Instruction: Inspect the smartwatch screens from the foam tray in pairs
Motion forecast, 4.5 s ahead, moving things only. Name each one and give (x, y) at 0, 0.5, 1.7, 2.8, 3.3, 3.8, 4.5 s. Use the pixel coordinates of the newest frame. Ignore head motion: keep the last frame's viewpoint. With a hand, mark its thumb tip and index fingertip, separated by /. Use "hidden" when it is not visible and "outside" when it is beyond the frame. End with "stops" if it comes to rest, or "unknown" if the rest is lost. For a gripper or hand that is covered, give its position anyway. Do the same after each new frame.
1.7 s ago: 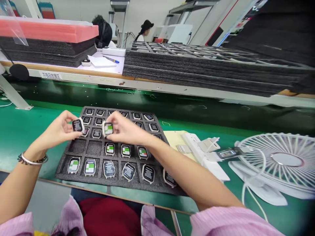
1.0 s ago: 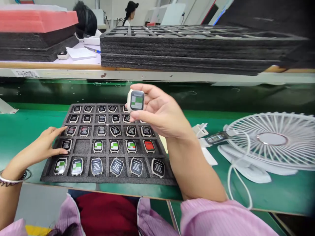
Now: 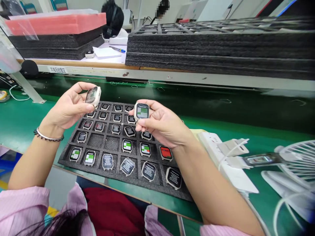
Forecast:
silver smartwatch with green test screen: (142, 111) (135, 112) (133, 116) (130, 112) (149, 116) (194, 125) (154, 105)
silver smartwatch with green test screen: (93, 96) (119, 110) (119, 116) (118, 114) (119, 105) (119, 91) (119, 99)
left hand: (97, 108)/(92, 88) (121, 118)/(121, 103) (120, 116)/(120, 111) (126, 129)/(127, 107) unknown
right hand: (136, 121)/(139, 103) (133, 120)/(131, 106) (128, 120)/(129, 111) (129, 120)/(128, 105) unknown

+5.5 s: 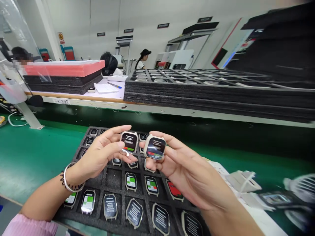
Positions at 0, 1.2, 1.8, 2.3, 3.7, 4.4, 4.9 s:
silver smartwatch with green test screen: (156, 147) (151, 145) (147, 145) (148, 145) (147, 131) (187, 12) (199, 6)
silver smartwatch with green test screen: (129, 142) (129, 142) (127, 142) (130, 142) (129, 127) (141, 22) (144, 19)
left hand: (129, 142)/(132, 128) (133, 150)/(131, 131) (134, 151)/(130, 133) (133, 149)/(132, 133) (131, 130)/(131, 113) (156, 42)/outside (158, 46)/outside
right hand: (162, 143)/(147, 136) (151, 156)/(147, 134) (147, 156)/(143, 136) (146, 156)/(142, 136) (152, 122)/(144, 119) (192, 39)/outside (197, 35)/outside

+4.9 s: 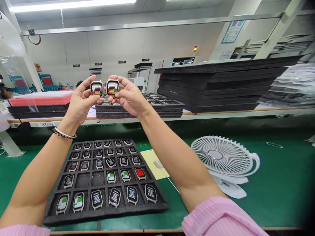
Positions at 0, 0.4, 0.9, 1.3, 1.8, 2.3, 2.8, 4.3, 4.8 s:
silver smartwatch with green test screen: (113, 87) (113, 91) (113, 92) (111, 93) (110, 104) (109, 146) (108, 148) hidden hidden
silver smartwatch with green test screen: (97, 89) (100, 94) (100, 95) (99, 96) (98, 107) (99, 148) (99, 150) hidden (28, 147)
left hand: (103, 98)/(96, 77) (106, 104)/(99, 82) (106, 105)/(99, 84) (105, 105)/(98, 85) (104, 114)/(98, 98) (103, 151)/(101, 141) (104, 151)/(101, 145) unknown
right hand: (114, 96)/(109, 79) (113, 98)/(108, 82) (113, 100)/(108, 84) (113, 101)/(108, 85) (110, 112)/(107, 98) (110, 151)/(106, 140) (108, 151)/(106, 142) unknown

